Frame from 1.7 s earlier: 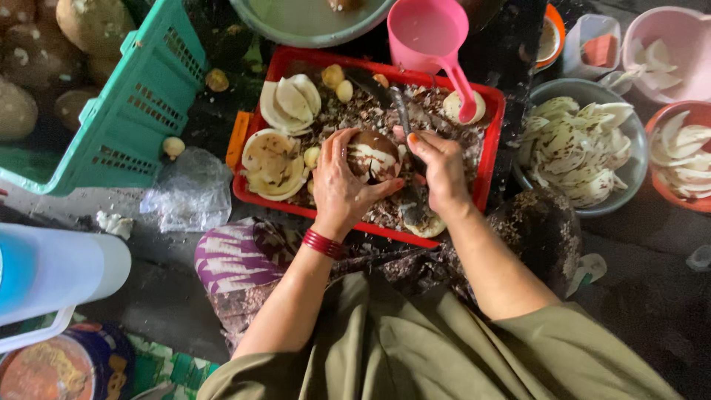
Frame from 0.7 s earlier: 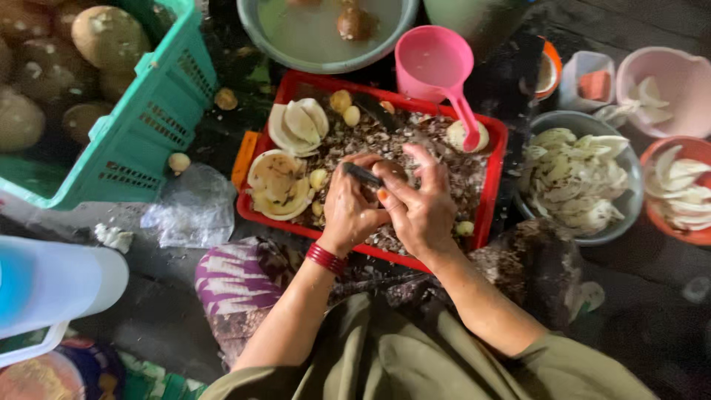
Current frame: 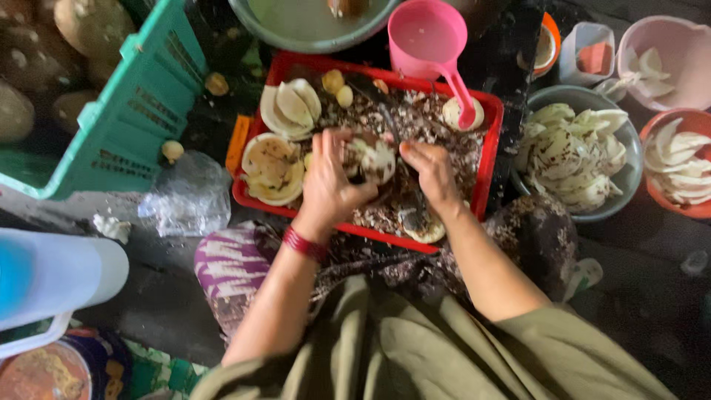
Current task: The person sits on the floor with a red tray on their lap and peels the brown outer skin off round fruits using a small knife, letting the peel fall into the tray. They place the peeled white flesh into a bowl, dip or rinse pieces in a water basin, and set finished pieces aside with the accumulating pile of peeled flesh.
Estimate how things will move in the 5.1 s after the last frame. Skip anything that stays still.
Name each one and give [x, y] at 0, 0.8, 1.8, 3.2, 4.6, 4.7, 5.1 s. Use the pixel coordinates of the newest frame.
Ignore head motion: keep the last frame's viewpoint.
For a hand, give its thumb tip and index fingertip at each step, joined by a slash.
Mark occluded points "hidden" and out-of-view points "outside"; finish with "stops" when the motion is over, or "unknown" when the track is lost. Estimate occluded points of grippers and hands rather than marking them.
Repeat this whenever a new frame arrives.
small dark knife: [396, 136] [392, 123] [362, 172] [402, 124] [401, 131] [401, 132] [374, 141]
small piece of white coconut flesh: [370, 160] [379, 158] [374, 159] [385, 161] [379, 163] [389, 165] [381, 166]
left hand: [379, 188]/[355, 129] [395, 186]/[374, 131] [395, 182]/[373, 133] [384, 193]/[377, 127] [402, 185]/[387, 139] stops
right hand: [406, 147]/[395, 149] [394, 148]/[385, 144] [382, 164]/[383, 155] [407, 142]/[398, 136] [396, 148]/[400, 141] [395, 145]/[402, 132] [391, 143]/[394, 130]

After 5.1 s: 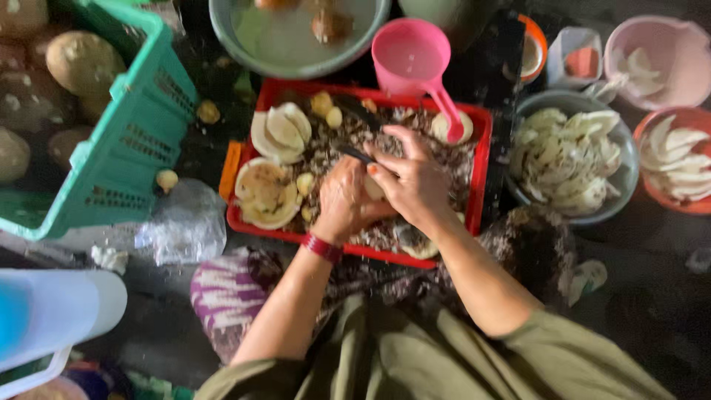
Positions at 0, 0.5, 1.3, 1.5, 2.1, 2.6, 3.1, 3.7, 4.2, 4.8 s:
small dark knife: [366, 159] [399, 148] [364, 151] [347, 164] [416, 165] [411, 165] stops
small piece of white coconut flesh: [373, 183] [374, 191] [375, 182] [376, 181] [378, 177] [408, 57] [400, 53] [579, 177] hidden hidden
left hand: [398, 205]/[379, 159] [381, 212]/[356, 163] [396, 196]/[368, 156] [396, 207]/[361, 157] [389, 193]/[370, 153] [389, 120]/[365, 55] [337, 176]/[333, 151] [320, 171]/[323, 157] [361, 230]/[338, 160] [372, 214]/[338, 158]
right hand: [382, 159]/[385, 146] [407, 160]/[394, 162] [375, 160]/[380, 148] [366, 164]/[367, 151] [403, 171]/[403, 141] [391, 69]/[404, 43] [389, 53]/[403, 35] [582, 157]/[608, 138] [425, 180]/[419, 173] [424, 163]/[418, 153]

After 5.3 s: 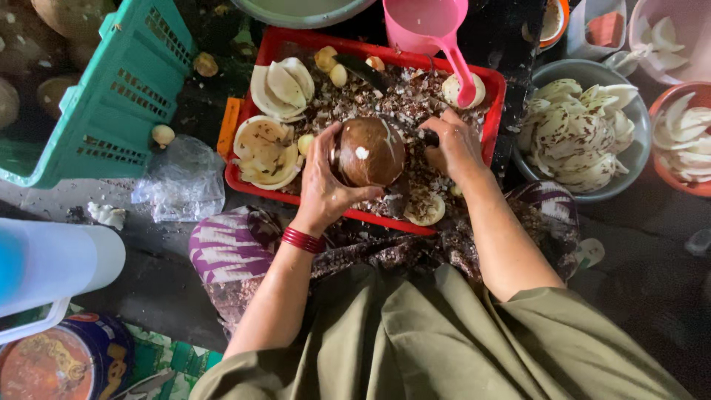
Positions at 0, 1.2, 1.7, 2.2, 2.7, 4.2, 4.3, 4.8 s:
small dark knife: [427, 136] [380, 122] [388, 105] [403, 107] [383, 116] [386, 106] [397, 124] [381, 131]
left hand: [382, 194]/[334, 127] [392, 175]/[355, 113] [395, 180]/[361, 121] [398, 180]/[365, 114] [387, 155]/[363, 116] [388, 186]/[366, 124] [387, 176]/[368, 120] [387, 167]/[370, 113]
right hand: [435, 135]/[422, 126] [389, 138]/[390, 135] [393, 135]/[395, 128] [406, 128]/[399, 127] [383, 133]/[382, 124] [391, 132]/[403, 111] [389, 137]/[394, 124] [371, 155]/[370, 142]

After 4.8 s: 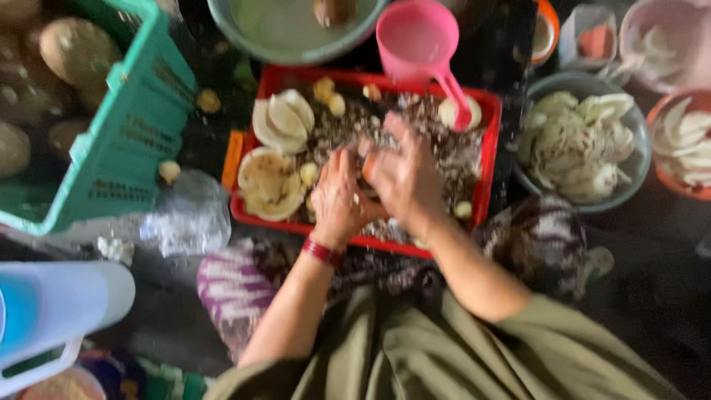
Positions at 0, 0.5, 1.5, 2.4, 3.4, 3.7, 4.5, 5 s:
small dark knife: [380, 160] [364, 169] [392, 138] [379, 148] [382, 140] [385, 134] [395, 133] [366, 171]
round brown-skinned coconut kernel: [364, 180] [363, 178] [368, 178] [369, 181] [373, 181] [379, 182] [378, 179] [366, 182]
left hand: [389, 190]/[370, 140] [387, 190]/[364, 140] [375, 217]/[343, 138] [391, 203]/[371, 147] [390, 208]/[367, 147] [390, 203]/[369, 144] [395, 210]/[370, 142] [391, 192]/[369, 142]
right hand: [372, 178]/[370, 165] [381, 159]/[383, 154] [402, 153]/[391, 151] [379, 160]/[386, 137] [387, 151]/[390, 137] [387, 152]/[381, 152] [395, 150]/[389, 150] [387, 163]/[385, 164]

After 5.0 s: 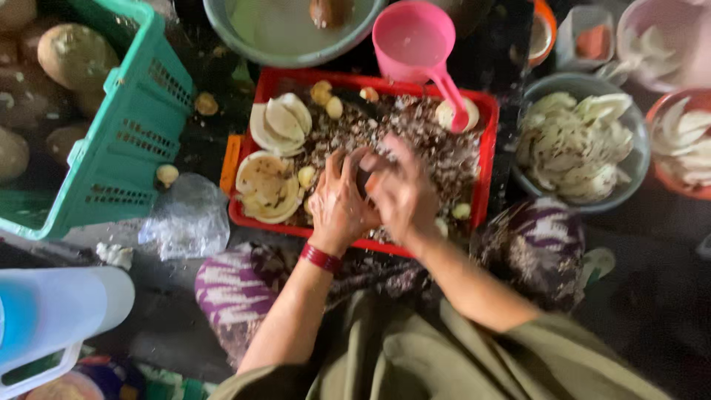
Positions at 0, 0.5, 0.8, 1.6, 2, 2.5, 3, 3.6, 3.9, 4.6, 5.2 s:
small dark knife: [364, 173] [357, 177] [351, 179] [363, 157] [365, 157] [367, 158] [357, 174] [358, 159] [376, 132] stops
left hand: [390, 194]/[367, 145] [384, 214]/[373, 152] [391, 198]/[352, 144] [388, 197]/[358, 144] [386, 201]/[356, 143] [388, 205]/[362, 145] [387, 196]/[361, 137] [384, 206]/[355, 140] [379, 221]/[373, 142] [385, 203]/[369, 146] [387, 208]/[365, 148]
right hand: [386, 165]/[384, 166] [386, 149]/[380, 152] [376, 170]/[372, 159] [372, 172]/[373, 169] [383, 171]/[383, 156] [375, 167]/[374, 162] [375, 168]/[375, 154] [367, 162]/[371, 150] [382, 138]/[374, 139] [372, 157]/[372, 144] [381, 151]/[380, 142]

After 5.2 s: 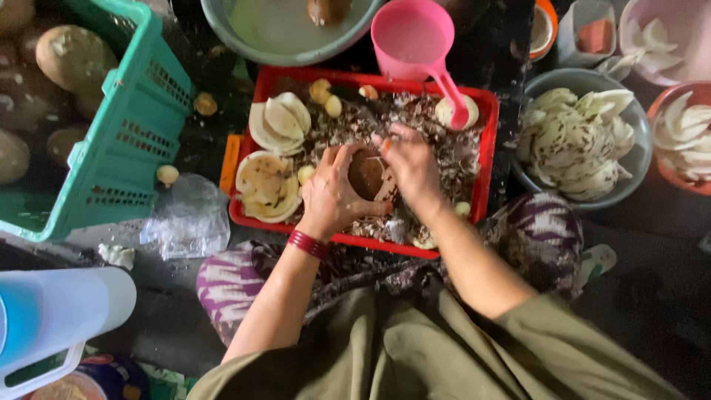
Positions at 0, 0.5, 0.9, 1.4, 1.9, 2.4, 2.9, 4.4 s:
small dark knife: [378, 131] [365, 150] [393, 131] [379, 146] [365, 162] [349, 180] [378, 137] [385, 130]
left hand: [387, 207]/[364, 147] [387, 214]/[370, 149] [389, 215]/[367, 150] [387, 200]/[361, 150] [385, 188]/[353, 140] [384, 190]/[355, 138] [384, 211]/[357, 150] [390, 210]/[366, 136]
right hand: [380, 150]/[379, 141] [382, 155]/[379, 149] [398, 147]/[390, 147] [380, 171]/[385, 168] [385, 165]/[383, 158] [372, 174]/[375, 160] [381, 151]/[375, 155] [387, 149]/[381, 148]

